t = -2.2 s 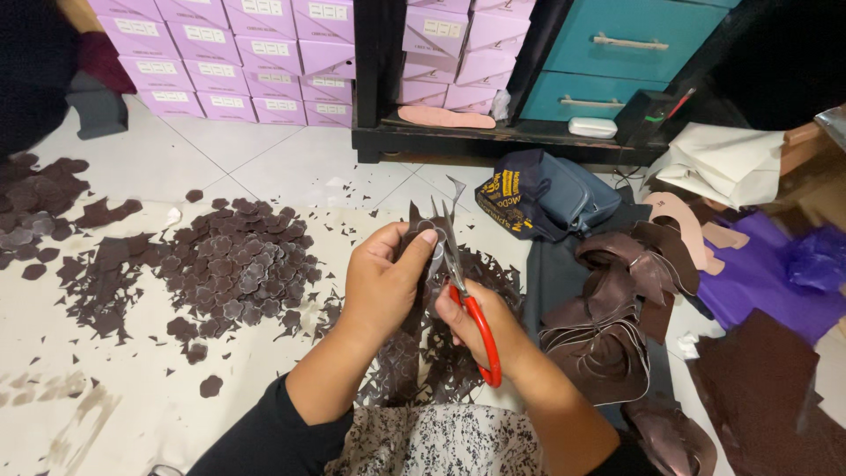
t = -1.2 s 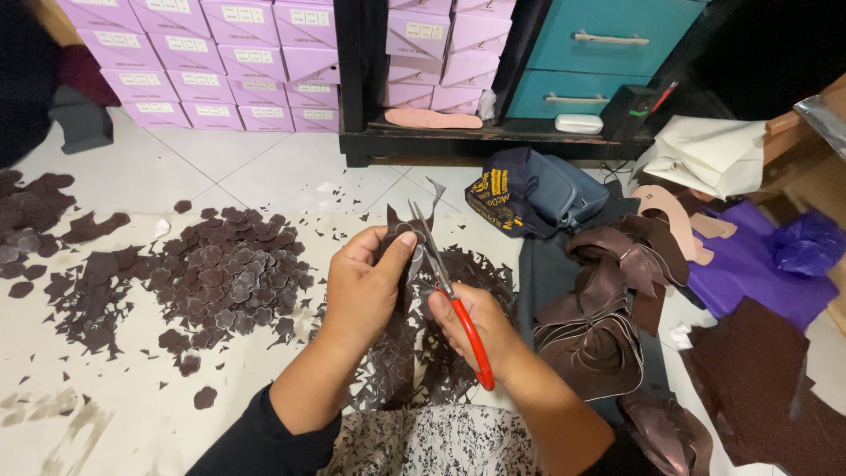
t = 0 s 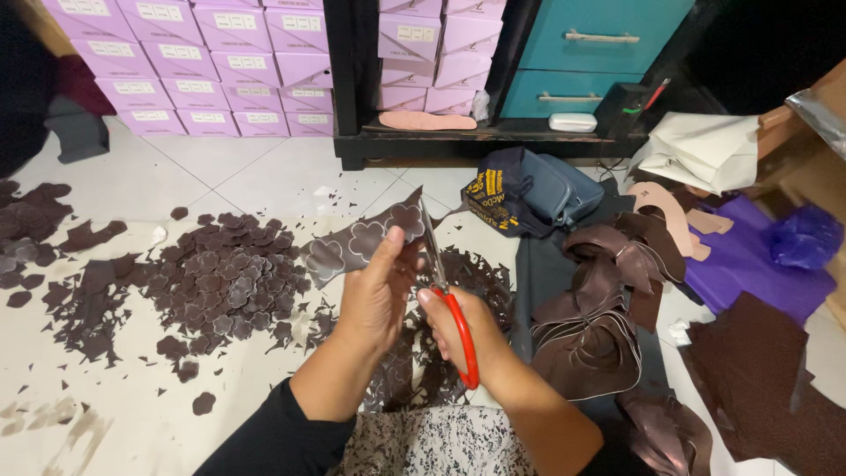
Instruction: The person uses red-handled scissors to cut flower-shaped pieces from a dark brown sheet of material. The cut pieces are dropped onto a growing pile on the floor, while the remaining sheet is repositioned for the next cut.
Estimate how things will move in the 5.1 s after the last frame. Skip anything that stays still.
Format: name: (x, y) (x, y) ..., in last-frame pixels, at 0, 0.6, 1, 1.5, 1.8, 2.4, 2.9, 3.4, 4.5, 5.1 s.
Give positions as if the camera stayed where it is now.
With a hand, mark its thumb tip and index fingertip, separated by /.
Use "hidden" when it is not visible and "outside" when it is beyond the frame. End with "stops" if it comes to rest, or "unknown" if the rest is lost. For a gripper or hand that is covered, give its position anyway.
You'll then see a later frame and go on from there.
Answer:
dark brown strip with flower outlines: (365, 239) (363, 246) (356, 246) (357, 250) (355, 251) (347, 253) (355, 258) (349, 255) (341, 243) (339, 219)
left hand: (394, 233)/(409, 234) (401, 238)/(404, 239) (397, 237)/(400, 238) (401, 241)/(407, 244) (404, 246)/(402, 242) (396, 241)/(395, 241) (397, 246)/(404, 248) (393, 245)/(395, 248) (384, 241)/(386, 242) (379, 233)/(383, 235)

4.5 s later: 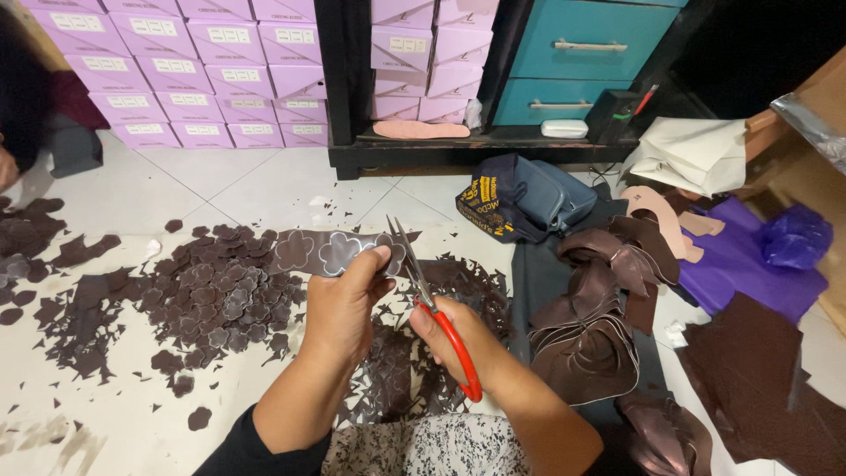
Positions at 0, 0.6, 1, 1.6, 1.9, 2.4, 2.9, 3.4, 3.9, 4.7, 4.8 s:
dark brown strip with flower outlines: (337, 253) (334, 229) (334, 212) (352, 215) (351, 212) (358, 221) (356, 217) (354, 215) (349, 227) (349, 234) (347, 234)
right hand: (415, 314)/(422, 334) (414, 309)/(422, 338) (415, 309)/(432, 337) (417, 310)/(427, 338) (415, 310)/(429, 339) (420, 312)/(426, 340) (421, 309)/(431, 340) (418, 313)/(434, 340) (422, 312)/(428, 334) (424, 300)/(431, 333) (427, 297)/(432, 330)

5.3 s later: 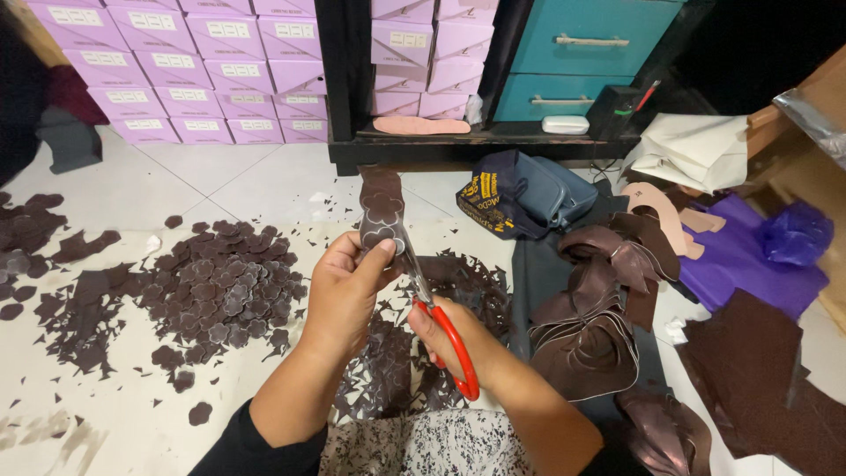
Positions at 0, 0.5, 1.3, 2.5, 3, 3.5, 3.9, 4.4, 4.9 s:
dark brown strip with flower outlines: (382, 212) (388, 206) (403, 198) (410, 204) (409, 215) (423, 215) (406, 209) (404, 210) (398, 209)
left hand: (387, 245)/(389, 244) (386, 248)/(389, 250) (392, 244)/(399, 248) (391, 247)/(398, 250) (385, 247)/(390, 254) (394, 251)/(396, 251) (401, 258)/(399, 255) (404, 255)/(402, 254) (404, 249)/(401, 250)
right hand: (416, 312)/(421, 332) (415, 311)/(422, 334) (418, 299)/(426, 325) (422, 307)/(430, 329) stops

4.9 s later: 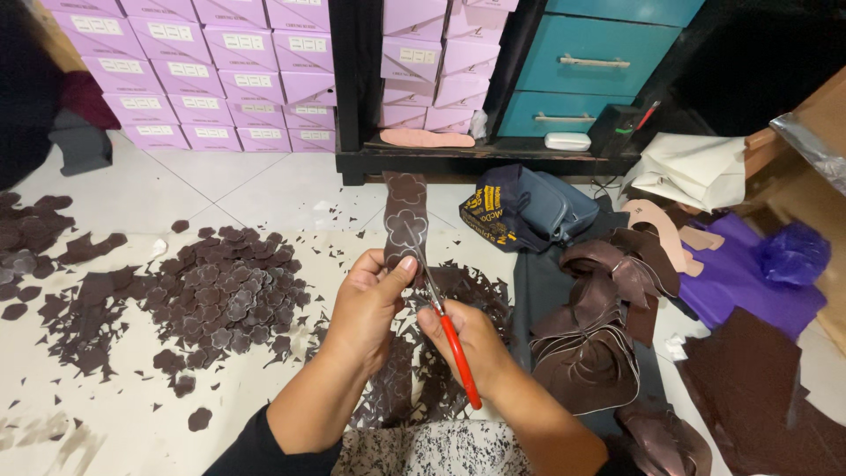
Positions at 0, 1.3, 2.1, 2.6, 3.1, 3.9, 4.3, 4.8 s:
dark brown strip with flower outlines: (406, 219) (417, 223) (428, 225) (438, 230) (435, 230) (449, 243) stops

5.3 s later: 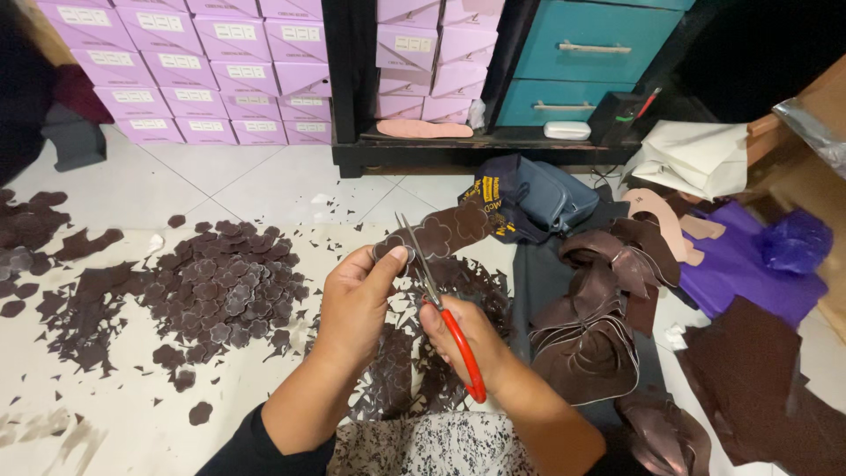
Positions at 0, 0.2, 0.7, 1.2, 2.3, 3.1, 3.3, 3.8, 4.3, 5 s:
dark brown strip with flower outlines: (443, 233) (442, 239) (450, 237) (451, 262) (454, 277) (455, 275) (459, 257) (457, 250) (459, 254) (459, 258)

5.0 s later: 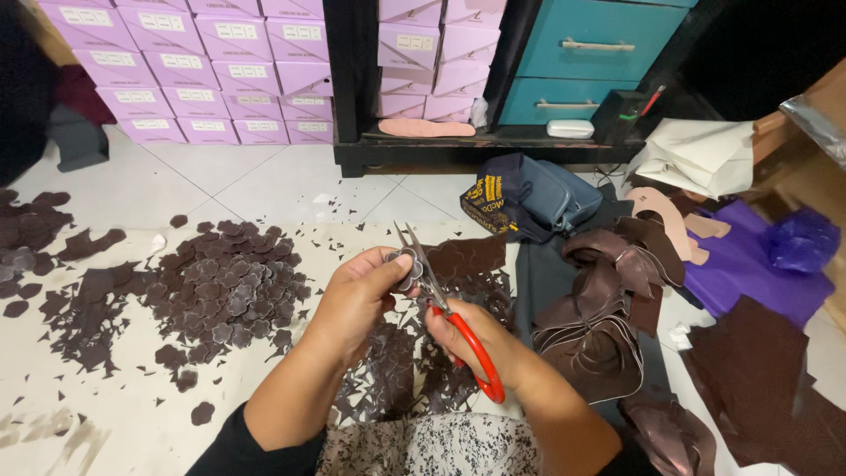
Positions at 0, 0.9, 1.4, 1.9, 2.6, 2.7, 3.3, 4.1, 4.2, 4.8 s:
red-handled scissors: (448, 312) (442, 309) (446, 302) (439, 307) (485, 278) (486, 279) (483, 268) (494, 254) (493, 254) (521, 260)
dark brown strip with flower outlines: (461, 258) (437, 246) (445, 240) (420, 242) (434, 277) (434, 279) (430, 290) (443, 291) (440, 290) (448, 276)
brown flower-shaped cutout: hidden hidden hidden (378, 246) (393, 255) (394, 256) (402, 250) hidden hidden hidden
left hand: (403, 259)/(413, 270) (397, 252)/(402, 252) (405, 252)/(405, 248) (384, 249)/(384, 252) (393, 257)/(392, 263) (393, 260)/(393, 266) (400, 264)/(403, 256) (256, 224)/(192, 217) (294, 217)/(254, 204) (446, 258)/(454, 257)
right hand: (433, 318)/(435, 335) (428, 310)/(435, 338) (435, 301)/(441, 336) (421, 310)/(444, 340) (442, 289)/(465, 288) (440, 289)/(466, 285) (445, 283)/(463, 284) (459, 276)/(476, 277) (455, 274)/(472, 277) (475, 271)/(490, 277)

